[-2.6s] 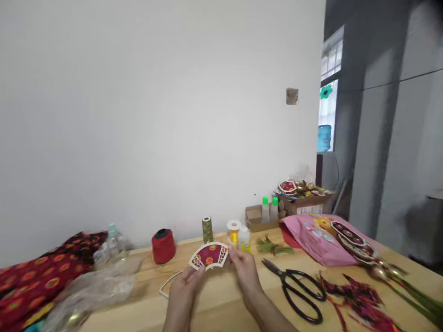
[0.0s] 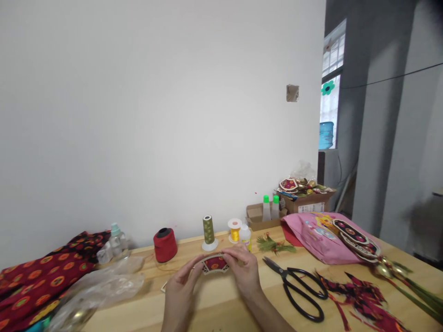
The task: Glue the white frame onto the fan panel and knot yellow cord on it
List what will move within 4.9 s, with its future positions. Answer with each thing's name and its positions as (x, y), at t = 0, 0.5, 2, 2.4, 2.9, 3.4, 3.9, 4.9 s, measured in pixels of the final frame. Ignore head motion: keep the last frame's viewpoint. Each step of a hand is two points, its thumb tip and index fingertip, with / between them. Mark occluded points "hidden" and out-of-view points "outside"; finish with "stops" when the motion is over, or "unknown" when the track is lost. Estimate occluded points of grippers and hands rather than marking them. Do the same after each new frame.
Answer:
fan-shaped panel with red fabric: (215, 264) (214, 268) (216, 277) (212, 274) (210, 273) (208, 263) (213, 256) (209, 253)
left hand: (203, 264)/(203, 255) (206, 267)/(207, 260) (211, 271)/(209, 264) (207, 266)/(206, 260) (206, 266)/(205, 261) (201, 261)/(204, 257) (203, 261)/(208, 255) (207, 265)/(209, 261)
right hand: (224, 254)/(220, 251) (218, 261)/(215, 259) (217, 263)/(215, 262) (221, 259)/(219, 256) (220, 258)/(216, 259) (221, 255)/(218, 266) (221, 256)/(220, 271) (216, 262)/(217, 275)

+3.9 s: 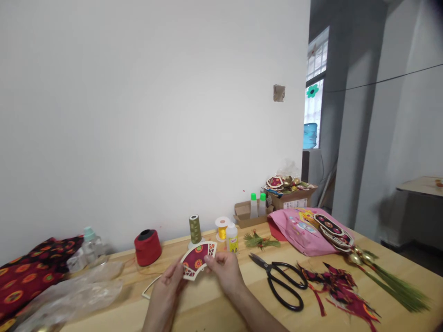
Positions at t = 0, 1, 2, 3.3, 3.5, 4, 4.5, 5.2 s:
left hand: (187, 263)/(193, 257) (191, 267)/(193, 262) (193, 268)/(193, 259) (193, 267)/(193, 257) (194, 267)/(192, 256) (193, 265)/(192, 256) (191, 267)/(191, 266) (195, 269)/(195, 263)
right hand: (205, 256)/(204, 272) (200, 263)/(201, 276) (202, 265)/(205, 277) (201, 266)/(200, 269) (202, 266)/(201, 270) (203, 263)/(204, 271) (197, 263)/(194, 269) (203, 266)/(199, 274)

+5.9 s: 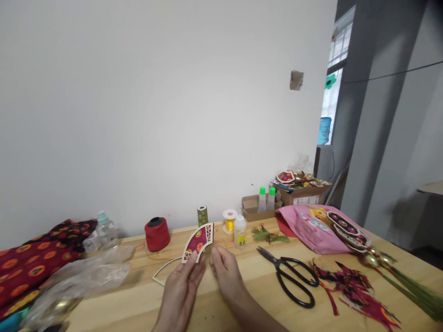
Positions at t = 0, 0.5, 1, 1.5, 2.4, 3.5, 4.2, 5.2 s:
left hand: (198, 257)/(197, 254) (203, 255)/(200, 246) (205, 254)/(203, 246) (197, 257)/(195, 251) (206, 255)/(200, 242) (200, 251)/(203, 246) (193, 261)/(192, 252) (200, 257)/(202, 258)
right hand: (213, 250)/(208, 264) (212, 250)/(206, 253) (216, 250)/(211, 256) unknown

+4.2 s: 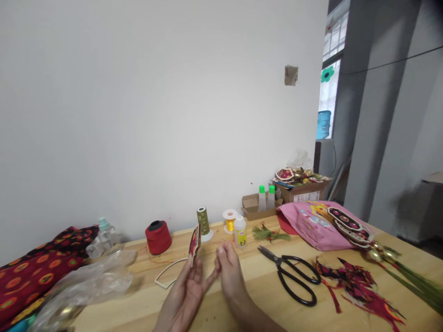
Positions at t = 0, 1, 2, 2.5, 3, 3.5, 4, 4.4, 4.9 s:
fan-shaped panel with red fabric: (195, 244) (200, 245) (195, 244) (201, 244) (174, 239) (149, 220) (196, 263) (212, 295) (214, 301)
left hand: (194, 263)/(192, 254) (200, 259)/(202, 260) (196, 261)/(194, 257) (202, 258)/(203, 259) (174, 257)/(172, 253) (137, 236)/(138, 233) (190, 267)/(195, 262) (198, 285)/(198, 265) (210, 310)/(210, 283)
right hand: (220, 245)/(219, 253) (207, 256)/(204, 266) (211, 252)/(209, 264) (208, 257)/(204, 259) (220, 248)/(218, 263) unknown

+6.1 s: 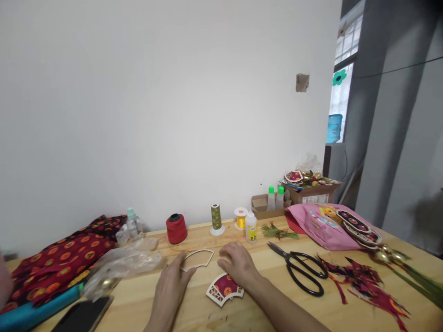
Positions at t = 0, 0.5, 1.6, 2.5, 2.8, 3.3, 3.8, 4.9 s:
white fan-shaped outline frame: (197, 259) (216, 246) (201, 252) (219, 248) (219, 257) (217, 257) (208, 249) (213, 251)
glue bottle with yellow label: (251, 227) (251, 227) hidden (240, 229) (236, 234) (236, 234) (241, 229) (249, 224)
left hand: (192, 265)/(185, 251) (203, 261)/(199, 237) (188, 264)/(190, 229) (194, 242)/(211, 230) (203, 245)/(222, 242) (209, 245)/(225, 241) (197, 244)/(209, 234) (210, 243)/(226, 241)
right hand: (221, 261)/(219, 254) (229, 240)/(225, 248) unknown

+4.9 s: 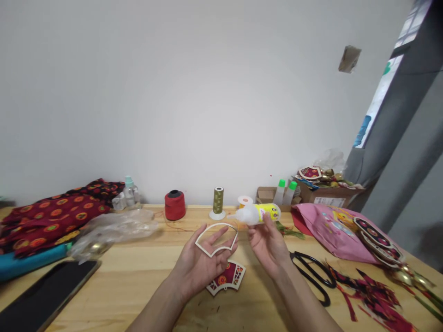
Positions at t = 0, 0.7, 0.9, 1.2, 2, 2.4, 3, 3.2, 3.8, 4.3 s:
white fan-shaped outline frame: (217, 239) (215, 243) (216, 243) (216, 245) (212, 239) (213, 239) (202, 231) (203, 231) (211, 238) (213, 239)
glue bottle with yellow label: (258, 214) (238, 228) (241, 227) (241, 224) (248, 217) (248, 218) (249, 225) (250, 220) stops
left hand: (210, 226)/(228, 227) (208, 227)/(228, 231) (210, 227)/(228, 230) (211, 229)/(230, 232) (207, 227)/(223, 226) (207, 227)/(223, 226) (197, 223)/(212, 218) (197, 223)/(211, 218) (206, 227)/(219, 224) (207, 227)/(224, 224)
right hand: (265, 211)/(258, 208) (224, 230)/(231, 219) (228, 228)/(233, 223) (230, 226)/(235, 221) (237, 221)/(243, 211) (234, 223)/(242, 212) (232, 228)/(247, 213) (235, 222)/(248, 208) (234, 222)/(240, 213) (235, 222)/(242, 212)

